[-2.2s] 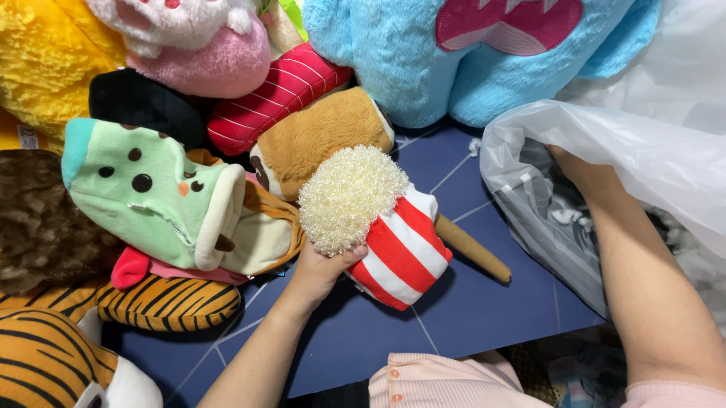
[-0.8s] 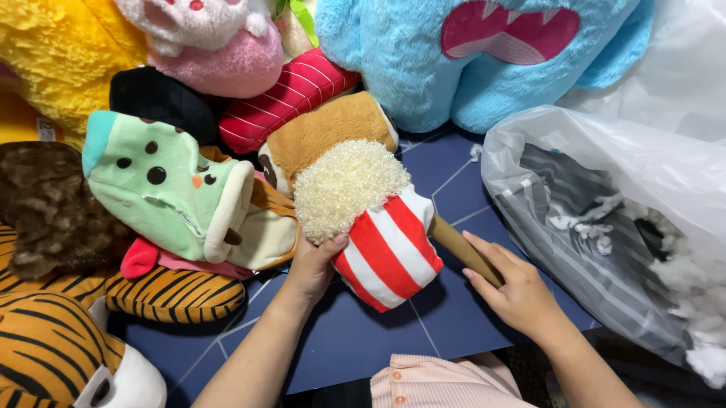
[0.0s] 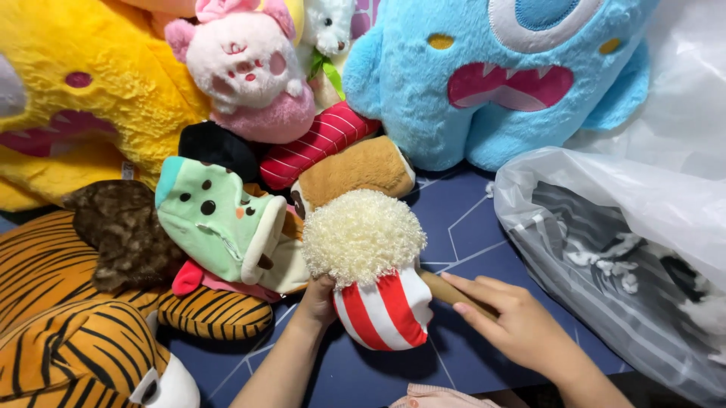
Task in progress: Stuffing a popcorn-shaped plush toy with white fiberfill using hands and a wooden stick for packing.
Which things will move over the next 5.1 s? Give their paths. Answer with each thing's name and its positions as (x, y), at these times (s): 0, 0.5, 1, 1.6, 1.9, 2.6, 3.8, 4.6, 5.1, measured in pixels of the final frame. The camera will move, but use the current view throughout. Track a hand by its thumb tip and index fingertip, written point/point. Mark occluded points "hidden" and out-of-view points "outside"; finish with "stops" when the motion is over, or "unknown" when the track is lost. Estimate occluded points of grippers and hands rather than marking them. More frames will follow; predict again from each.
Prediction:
popcorn-shaped plush toy: (370, 266) (369, 266) (375, 270) (395, 263) (396, 273) (389, 264) (376, 256) stops
brown stuffing stick: (451, 295) (469, 295) (465, 276) (467, 286) (449, 282) (486, 243) (465, 247) stops
left hand: (332, 284)/(348, 249) (309, 266)/(341, 238) (327, 277)/(340, 240) (358, 277)/(357, 240) (364, 275)/(360, 241) (321, 252)/(339, 242) (317, 240)/(332, 230) (316, 247)/(329, 238) (317, 244)/(331, 232)
right hand: (460, 309)/(446, 279) (496, 321)/(481, 288) (509, 308)/(495, 278) (516, 302)/(492, 276) (473, 295)/(455, 272) (518, 291)/(514, 252) (669, 290)/(678, 289) outside (692, 282)/(695, 261)

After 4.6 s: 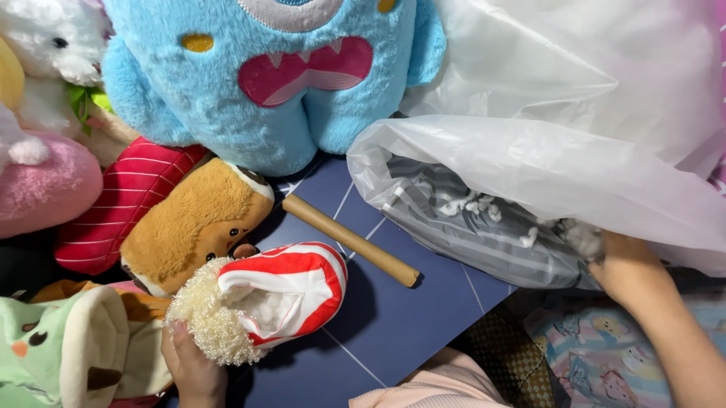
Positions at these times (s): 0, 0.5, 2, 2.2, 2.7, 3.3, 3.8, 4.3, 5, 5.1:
popcorn-shaped plush toy: (261, 299) (258, 300) (258, 302) (258, 302) (259, 301) (257, 304) (257, 304) (251, 311) (242, 318) (237, 320)
large white fiberfill clump: hidden hidden (453, 184) (445, 200) (446, 201) (439, 197) (445, 210) (337, 216) (259, 253) (249, 292)
left hand: (177, 325)/(196, 303) (174, 324)/(192, 297) (176, 324)/(196, 294) (174, 323)/(195, 293) (175, 323)/(195, 293) (175, 325)/(195, 294) (175, 324)/(194, 293) (168, 329)/(196, 298) (153, 339)/(190, 304) (152, 339)/(190, 305)
right hand: (595, 270)/(606, 224) (529, 195)/(525, 175) (482, 195)/(493, 176) (461, 198)/(464, 172) (455, 166)/(467, 143) (439, 219)/(441, 182) (452, 221)/(445, 199) (333, 231)/(331, 203) (270, 259)/(260, 257) (266, 289)/(260, 287)

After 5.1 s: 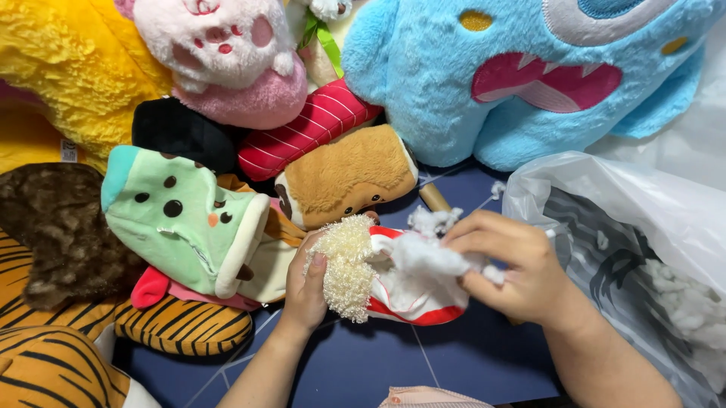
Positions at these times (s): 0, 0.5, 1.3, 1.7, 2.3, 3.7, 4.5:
popcorn-shaped plush toy: (383, 273) (359, 271) (366, 264) (369, 267) (382, 263) (371, 279) (373, 281)
brown stuffing stick: (433, 198) (433, 198) (433, 198) (433, 198) (433, 198) (539, 262) (534, 284)
large white fiberfill clump: (429, 258) (383, 287) (372, 279) (387, 281) (397, 251) (380, 259) (381, 266)
left hand: (318, 252)/(345, 239) (320, 252)/(343, 235) (327, 258)/(339, 234) (333, 258)/(344, 234) (362, 285)/(338, 238) (323, 294)/(329, 243) (331, 298)/(333, 249)
right hand: (448, 264)/(443, 259) (391, 271)/(381, 258) (399, 308)/(385, 284) (393, 260)/(394, 265) (412, 309)/(407, 273) (589, 317)/(597, 281) (630, 284)/(624, 263)

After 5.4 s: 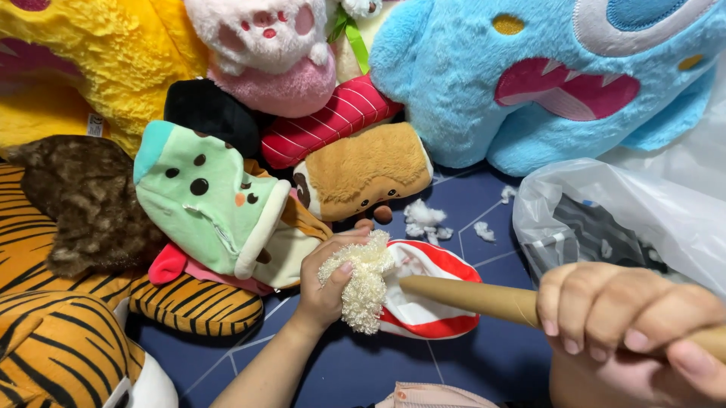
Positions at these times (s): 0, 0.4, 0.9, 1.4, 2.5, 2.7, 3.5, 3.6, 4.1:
popcorn-shaped plush toy: (397, 287) (389, 286) (412, 311) (404, 309) (394, 320) (389, 326) (385, 298) (389, 297) (378, 303)
brown stuffing stick: (524, 306) (459, 324) (512, 283) (496, 316) (482, 353) (464, 350) (468, 305) (506, 317) (448, 325)
left hand: (351, 271)/(369, 246) (355, 265)/(367, 256) (352, 275)/(374, 261) (354, 264)/(371, 268) (354, 261)/(358, 282) (385, 298)/(395, 281) (338, 261)/(346, 275) (340, 261)/(347, 272) (354, 268)/(361, 272)
right hand: (652, 345)/(625, 346) (436, 333)/(453, 340) (564, 290)/(551, 298) (525, 342)/(526, 345) (498, 398)/(501, 396) (452, 374)/(459, 376) (439, 313)/(465, 326) (509, 337)/(523, 349) (433, 336)/(452, 343)

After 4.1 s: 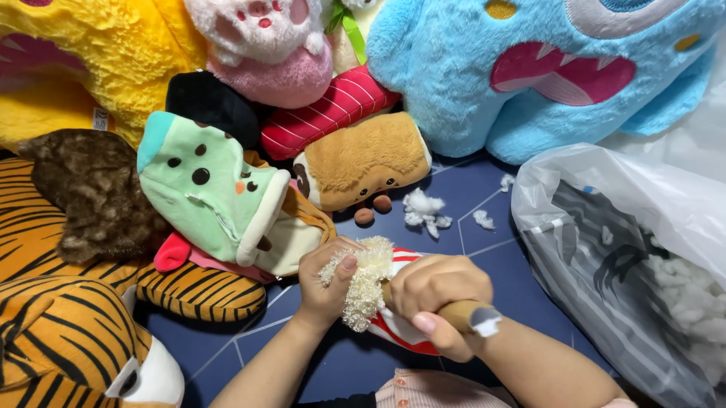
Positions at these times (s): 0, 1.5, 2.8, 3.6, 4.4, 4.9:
popcorn-shaped plush toy: (377, 292) (387, 290) (396, 294) (385, 287) stops
brown stuffing stick: (440, 308) (473, 316) (491, 301) (565, 318) (464, 281) (464, 281)
small white fiberfill clump: (424, 212) (424, 212) (424, 212) (424, 212) (424, 212) (443, 198)
left hand: (353, 257)/(360, 262) (346, 250)/(366, 251) (344, 249)/(349, 270) (319, 252)/(333, 255) (302, 245)/(327, 258) (307, 243)/(332, 256)
right hand: (424, 319)/(444, 326) (477, 345)/(492, 349) (461, 299)/(483, 312) (593, 348)/(584, 323) (470, 283)/(463, 257) (470, 224)/(441, 179)

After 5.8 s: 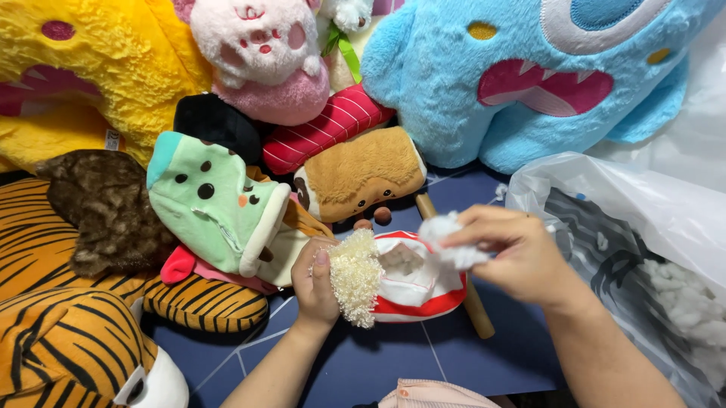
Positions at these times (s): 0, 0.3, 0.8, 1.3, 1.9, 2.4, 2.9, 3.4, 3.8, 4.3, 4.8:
popcorn-shaped plush toy: (391, 278) (382, 278) (386, 274) (396, 274) (394, 270) (385, 266) (395, 280) (398, 279) (378, 286) (398, 294) (378, 294)
brown stuffing stick: (463, 283) (463, 283) (463, 283) (463, 283) (466, 267) (585, 306) (479, 283) (452, 244) (422, 268) (446, 265) (416, 270)
small white fiberfill clump: (454, 240) (434, 247) (398, 260) (403, 253) hidden hidden hidden hidden hidden hidden hidden
left hand: (317, 249)/(343, 258) (331, 255)/(352, 262) (335, 253)/(349, 251) (335, 255)/(347, 254) (368, 264)/(359, 241) (341, 246)/(350, 236) (369, 268)/(368, 257) (364, 264)/(369, 261) (372, 272)/(370, 271) (357, 265)/(368, 262) (352, 262)/(356, 282)
right hand: (446, 266)/(437, 248) (403, 273)/(387, 275) (419, 307)/(400, 269) (466, 276)/(454, 259) (486, 309)/(464, 293) (569, 332)/(582, 318) (487, 315)/(506, 311) (471, 277)/(491, 282) (405, 298)/(430, 296) (500, 289)/(499, 292) (404, 297)/(419, 307)

